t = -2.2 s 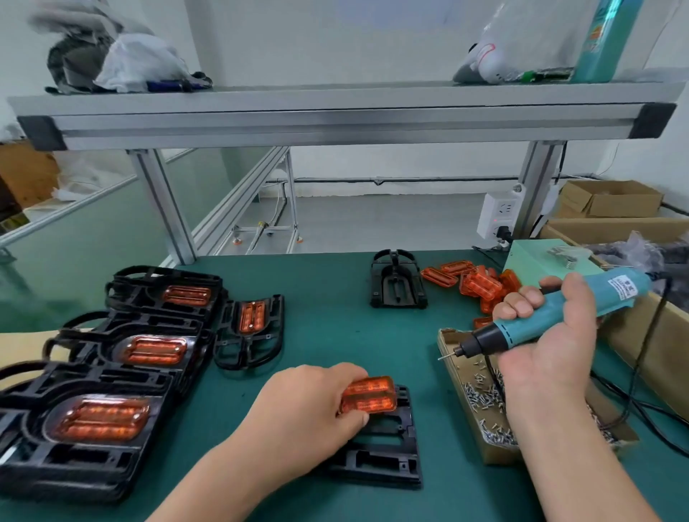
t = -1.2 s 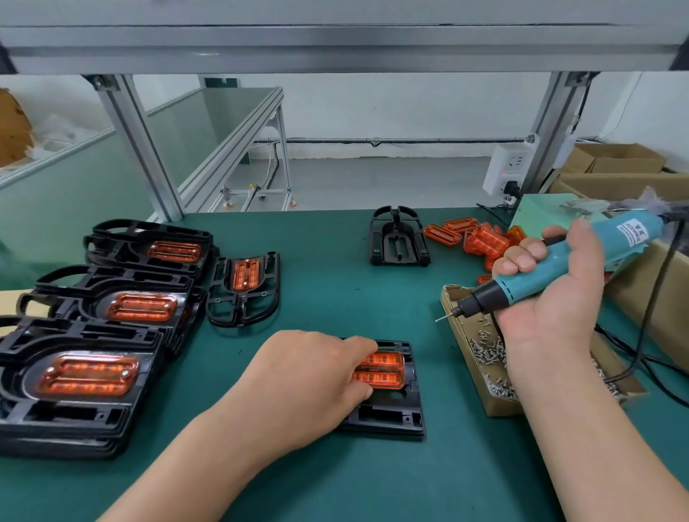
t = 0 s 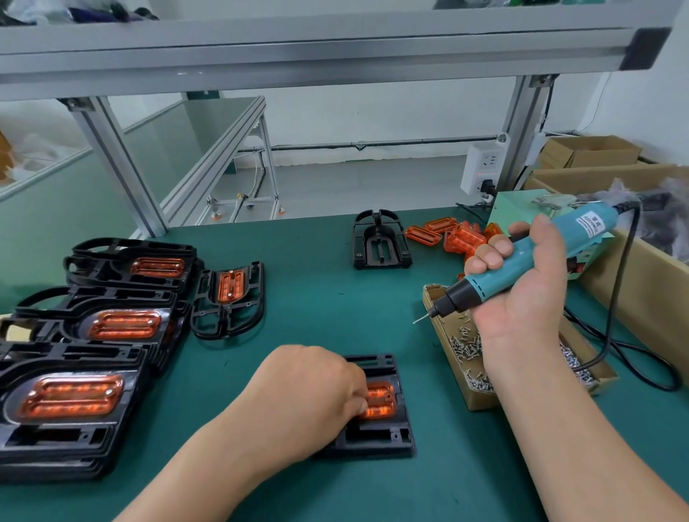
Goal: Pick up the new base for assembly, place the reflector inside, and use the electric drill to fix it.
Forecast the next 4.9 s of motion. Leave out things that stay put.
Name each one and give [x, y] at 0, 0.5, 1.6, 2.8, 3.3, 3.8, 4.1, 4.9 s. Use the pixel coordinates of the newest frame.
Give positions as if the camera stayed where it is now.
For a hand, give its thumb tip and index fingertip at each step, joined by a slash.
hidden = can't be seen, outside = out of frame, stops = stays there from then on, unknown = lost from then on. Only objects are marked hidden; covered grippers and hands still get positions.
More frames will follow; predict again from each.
teal electric screwdriver: [524, 260] [521, 261] [518, 261] [501, 262] [484, 268] [491, 266] [490, 265] [483, 267]
left hand: [370, 390]/[362, 384] [349, 355]/[344, 367] [382, 420]/[361, 411] [308, 333]/[331, 318] [351, 343]/[362, 346] [359, 357]/[372, 353] [364, 365]/[374, 352] [365, 362]/[370, 347]
right hand: [526, 219]/[511, 232] [522, 220]/[506, 234] [518, 220]/[505, 234] [496, 223]/[482, 238] [484, 224]/[468, 240] [502, 217]/[477, 234] [500, 217]/[475, 234] [492, 216]/[467, 235]

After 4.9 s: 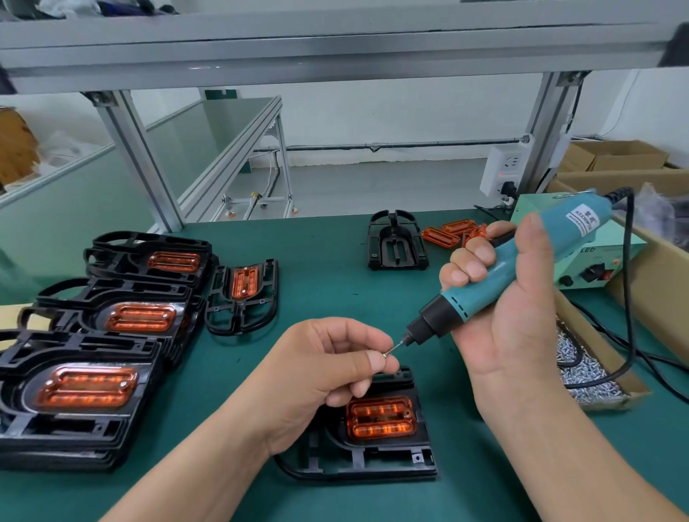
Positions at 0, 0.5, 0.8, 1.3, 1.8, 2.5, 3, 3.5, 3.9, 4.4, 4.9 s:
teal electric screwdriver: [509, 270] [502, 270] [498, 275] [492, 280] [497, 271] [470, 269] [455, 273] [440, 280] [433, 284] [499, 257] [508, 270]
small silver screw: [384, 355] [385, 358] [384, 357] [387, 360] [400, 374] [408, 408] [407, 411] hidden hidden hidden [408, 414]
left hand: [382, 364]/[387, 350] [380, 362]/[390, 343] [377, 357]/[389, 340] [375, 365]/[396, 346] [370, 372]/[363, 345] [389, 401]/[368, 360] [389, 400]/[368, 368] [390, 399]/[369, 367] [389, 401]/[372, 368] [383, 393]/[369, 367] [336, 336]/[352, 332]
right hand: [521, 216]/[493, 236] [510, 218]/[485, 237] [511, 222]/[482, 244] [508, 226]/[478, 248] [498, 221]/[478, 241] [448, 239]/[433, 260] [412, 262]/[410, 275] [385, 288]/[402, 311] [375, 304]/[388, 319] [464, 231]/[447, 253] [510, 224]/[487, 244]

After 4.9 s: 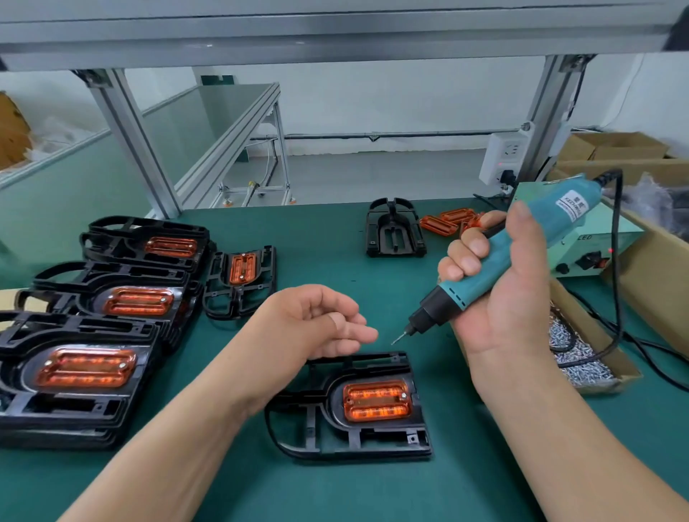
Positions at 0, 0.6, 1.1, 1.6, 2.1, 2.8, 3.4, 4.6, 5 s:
teal electric screwdriver: [505, 254] [514, 253] [508, 254] [498, 258] [458, 263] [423, 274] [328, 268] [335, 277] [348, 281]
small silver screw: hidden [382, 336] [383, 337] [381, 335] [360, 378] [350, 400] hidden hidden hidden
left hand: [334, 320]/[350, 316] [374, 338]/[379, 335] [382, 343]/[382, 333] [369, 339]/[375, 323] [331, 355]/[342, 344] [338, 360]/[345, 360] [329, 363]/[305, 367] [326, 361]/[326, 353] [330, 360]/[315, 358]
right hand: [508, 208]/[485, 228] [533, 201]/[501, 223] [522, 202]/[494, 223] [523, 204]/[482, 226] [461, 217]/[429, 239] [398, 255]/[378, 264] [281, 272]/[294, 290] [274, 301]/[296, 314] [288, 295]/[295, 304]

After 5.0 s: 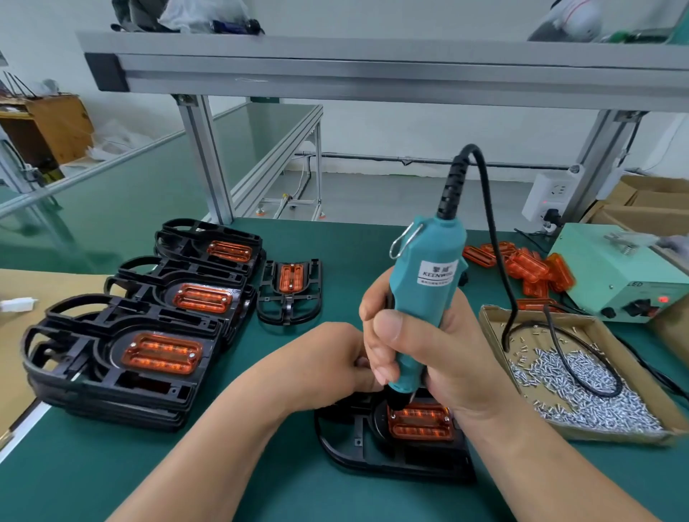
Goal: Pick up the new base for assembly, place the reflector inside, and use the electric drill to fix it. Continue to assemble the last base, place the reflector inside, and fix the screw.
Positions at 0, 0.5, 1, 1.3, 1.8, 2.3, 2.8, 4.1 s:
teal electric screwdriver: [422, 303] [519, 264] [571, 288] [577, 290] [569, 292] [568, 293] [569, 294] [574, 297]
black plastic base: [394, 427] [394, 427] [395, 426] [389, 387] [308, 275] [290, 274] stops
orange reflector: [420, 421] [420, 421] [421, 421] [412, 376] [321, 263] [297, 254] [296, 266] [293, 267]
left hand: [378, 375]/[362, 371] [383, 376]/[388, 369] [416, 474]/[435, 372] [417, 413]/[423, 344] [340, 269]/[317, 265] [310, 258]/[280, 269] [315, 273]/[299, 271] [408, 282]/[416, 278]
right hand: [371, 309]/[366, 318] [494, 246]/[473, 253] [568, 252]/[554, 262] [578, 255]/[563, 264] [565, 255]/[553, 266] [563, 257]/[553, 266] [566, 258]/[554, 266] [576, 257]/[564, 267]

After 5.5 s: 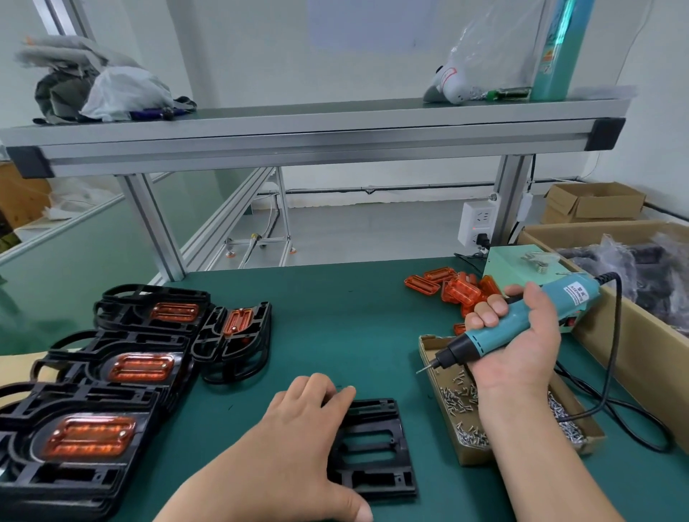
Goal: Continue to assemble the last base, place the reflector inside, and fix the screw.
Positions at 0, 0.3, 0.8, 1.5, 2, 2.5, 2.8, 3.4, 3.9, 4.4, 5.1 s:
teal electric screwdriver: [517, 320] [520, 320] [510, 325] [509, 326] [512, 322] [504, 321] stops
black plastic base: [342, 451] [349, 464] stops
orange reflector: [422, 285] [422, 285] [423, 283] [422, 306] [374, 318] [370, 419] [371, 429] [363, 421] [326, 405] [355, 421] [375, 455]
left hand: [376, 513]/[360, 380] [390, 415]/[367, 355] [418, 283]/[420, 280] [413, 303]/[417, 304] [362, 324]/[357, 334] [359, 438]/[362, 402] [361, 459]/[374, 416] [359, 441]/[372, 396] [366, 420]/[331, 410] [366, 442]/[360, 414] [385, 455]/[393, 449]
right hand: [517, 286]/[508, 294] [520, 286]/[510, 296] [514, 289]/[502, 297] [517, 289]/[502, 295] [513, 289]/[503, 298] [502, 288]/[492, 298] [498, 289]/[488, 299] stops

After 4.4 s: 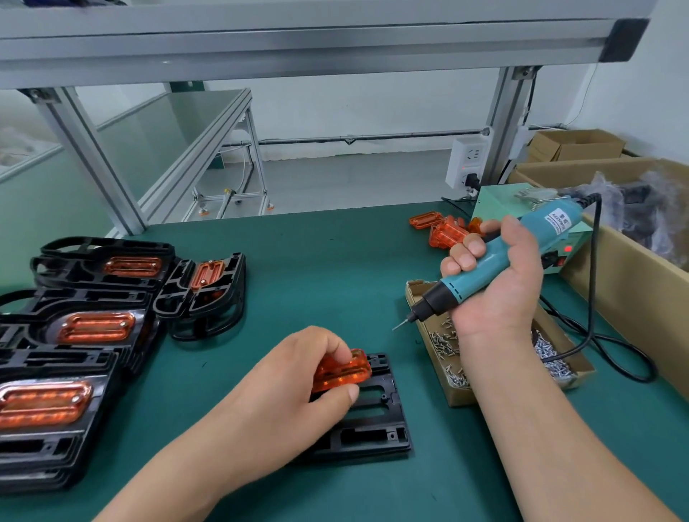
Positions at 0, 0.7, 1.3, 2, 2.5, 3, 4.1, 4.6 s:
teal electric screwdriver: [496, 260] [495, 259] [504, 258] [566, 254] [574, 248] [571, 249] [520, 246] [493, 249]
orange reflector: [340, 370] [362, 402] stops
left hand: [353, 391]/[345, 363] [373, 402]/[381, 396] [344, 396]/[364, 383] [359, 339]/[370, 327] [479, 342]/[450, 338] [463, 348]/[463, 347] [331, 311]/[333, 311] [347, 341]/[362, 332]
right hand: [495, 224]/[485, 234] [493, 223]/[482, 235] [503, 221]/[494, 232] [570, 218]/[557, 229] [567, 211]/[558, 221] [563, 212]/[557, 222] [510, 207]/[504, 221] [498, 205]/[479, 219]

